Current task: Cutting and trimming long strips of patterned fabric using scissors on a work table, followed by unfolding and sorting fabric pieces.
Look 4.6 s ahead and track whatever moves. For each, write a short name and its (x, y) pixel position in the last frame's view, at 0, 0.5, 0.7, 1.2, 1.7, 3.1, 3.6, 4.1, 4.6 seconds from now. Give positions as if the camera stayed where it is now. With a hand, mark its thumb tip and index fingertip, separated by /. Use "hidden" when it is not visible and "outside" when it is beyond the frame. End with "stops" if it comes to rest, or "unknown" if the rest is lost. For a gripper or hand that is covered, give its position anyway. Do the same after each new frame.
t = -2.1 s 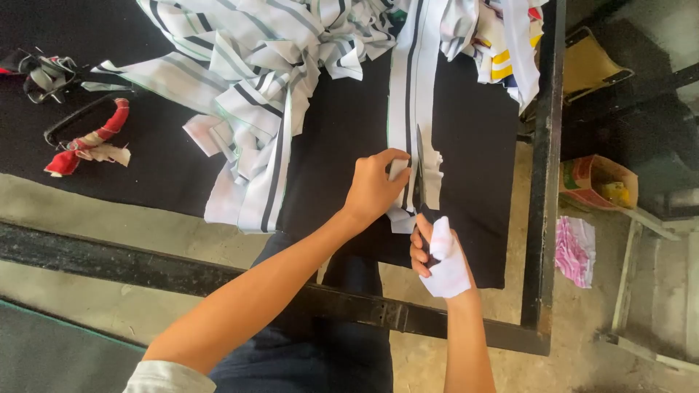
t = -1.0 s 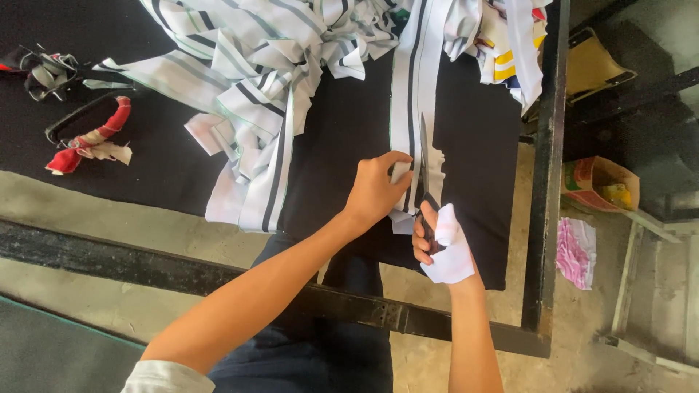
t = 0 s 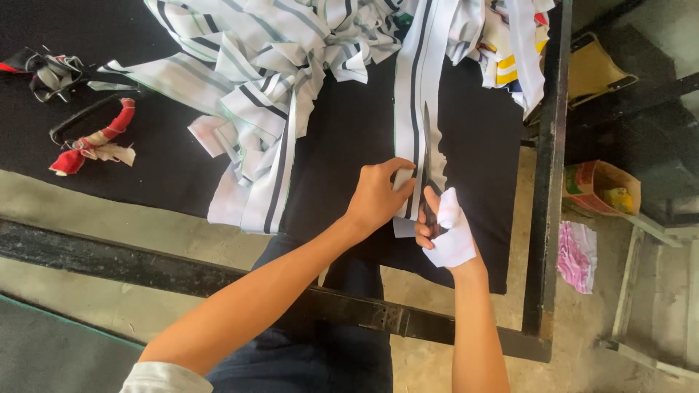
black-handled scissors: (428, 175) (430, 173) (429, 169) (429, 169) (429, 174) (415, 191) (411, 176) stops
left hand: (410, 182)/(411, 168) (411, 188)/(413, 175) (408, 191)/(409, 178) (409, 190)/(409, 176) (410, 192)/(412, 182) (392, 162)/(385, 140) (397, 163)/(392, 151) stops
right hand: (437, 187)/(426, 215) (438, 187)/(427, 214) (434, 181)/(426, 214) (439, 185)/(433, 210) (449, 197)/(435, 210) (416, 205)/(406, 238) (413, 182)/(400, 217) (414, 184)/(398, 222) (407, 178)/(398, 219)

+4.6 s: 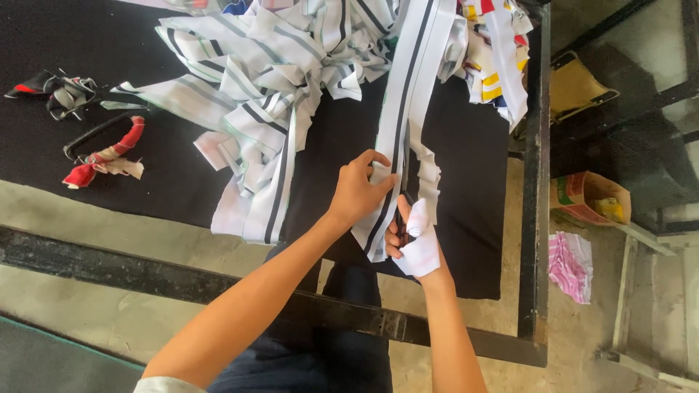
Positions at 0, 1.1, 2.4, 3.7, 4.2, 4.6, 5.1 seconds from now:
right hand: (402, 187)/(395, 226) (400, 202)/(392, 236) (399, 219)/(387, 218) (399, 214)/(396, 228) (393, 213)/(400, 235) (401, 212)/(393, 213) (411, 209)/(391, 219)

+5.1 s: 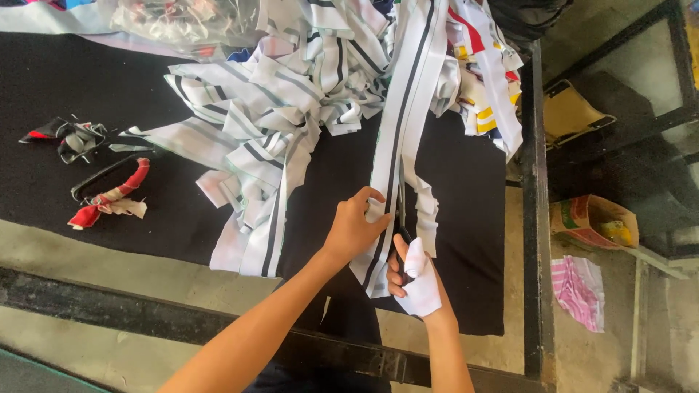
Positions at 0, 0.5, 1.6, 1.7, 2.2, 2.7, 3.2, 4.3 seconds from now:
left hand: (385, 218)/(381, 203) (384, 218)/(377, 200) (371, 198)/(389, 184) (371, 200)/(390, 185) (363, 207)/(389, 188) (368, 207)/(388, 187) (368, 206)/(389, 188) (380, 205)/(392, 196)
right hand: (410, 242)/(391, 253) (414, 248)/(391, 250) (394, 241)/(396, 265) (395, 241)/(395, 267) (396, 240)/(394, 270) (392, 239)/(393, 270) (392, 240)/(392, 266) (404, 224)/(392, 258)

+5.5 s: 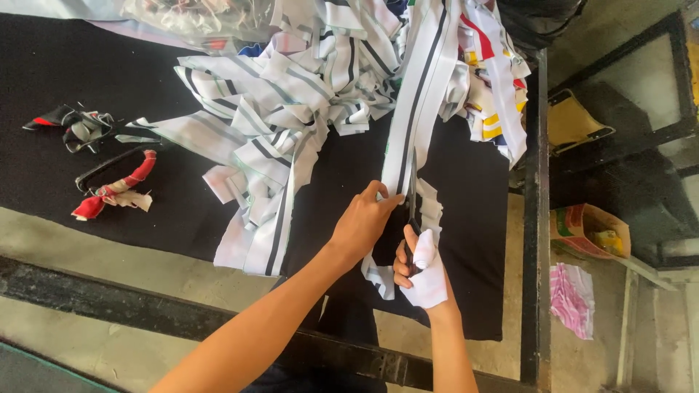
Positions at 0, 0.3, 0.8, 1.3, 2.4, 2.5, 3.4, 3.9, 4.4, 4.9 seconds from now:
long white fabric strip with dark stripes: (403, 164) (403, 165) (408, 165) (409, 167) (418, 148) (419, 148) (411, 171) stops
left hand: (388, 207)/(400, 200) (389, 208)/(400, 202) (390, 212)/(402, 206) (393, 218)/(401, 213) (421, 149)/(398, 172) (421, 153)/(403, 156) (414, 180)/(384, 193) (416, 182)/(397, 197) (416, 183)/(388, 195) (415, 188)/(395, 198)
right hand: (410, 224)/(403, 257) (415, 229)/(405, 258) (414, 228)/(408, 261) (416, 231)/(409, 261) (418, 247)/(416, 272) (416, 244)/(414, 272) (417, 247)/(413, 277) (416, 245)/(409, 279) (416, 245)/(410, 278) (417, 244)/(411, 274)

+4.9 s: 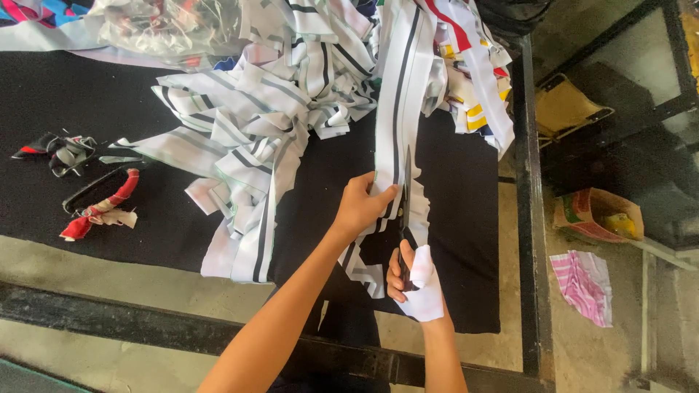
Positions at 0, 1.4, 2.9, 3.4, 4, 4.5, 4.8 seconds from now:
black-handled scissors: (405, 216) (400, 217) stops
long white fabric strip with dark stripes: (390, 174) (384, 165) (369, 164) (370, 166) stops
left hand: (395, 186)/(375, 198) (384, 157)/(370, 181) (378, 159)/(355, 177) (380, 161)/(380, 149) (384, 167)/(379, 152) (384, 166)/(377, 151) (384, 166)/(374, 149)
right hand: (404, 242)/(400, 272) (410, 249)/(408, 274) (395, 257)/(402, 282) (402, 254)/(394, 286) (403, 253)/(392, 284) (399, 253)/(394, 283) (396, 252)/(394, 283)

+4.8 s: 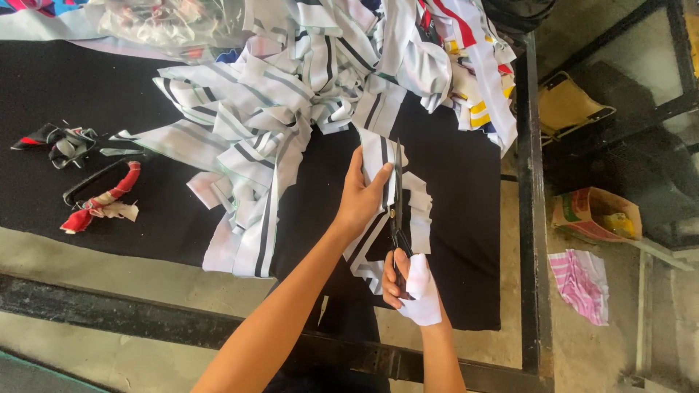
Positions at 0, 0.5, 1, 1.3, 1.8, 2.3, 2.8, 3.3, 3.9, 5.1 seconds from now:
long white fabric strip with dark stripes: (378, 164) (377, 164) (386, 166) (386, 166) (389, 167) (392, 170) (394, 173) (377, 169) stops
left hand: (388, 163)/(377, 146) (389, 164)/(376, 144) (397, 171)/(388, 149) (397, 170)/(385, 146) (399, 173)/(386, 145) (402, 177)/(392, 149) (405, 184)/(387, 156) (386, 167)/(365, 157) (394, 175)/(382, 161) (384, 167)/(379, 167)
right hand: (398, 249)/(395, 280) (397, 256)/(404, 277) (397, 253)/(407, 276) (408, 250)/(409, 274) (400, 255)/(410, 274) (405, 255)/(412, 274) (426, 249)/(411, 272) (401, 246)/(395, 275) (404, 246)/(397, 275) (407, 247)/(399, 276)

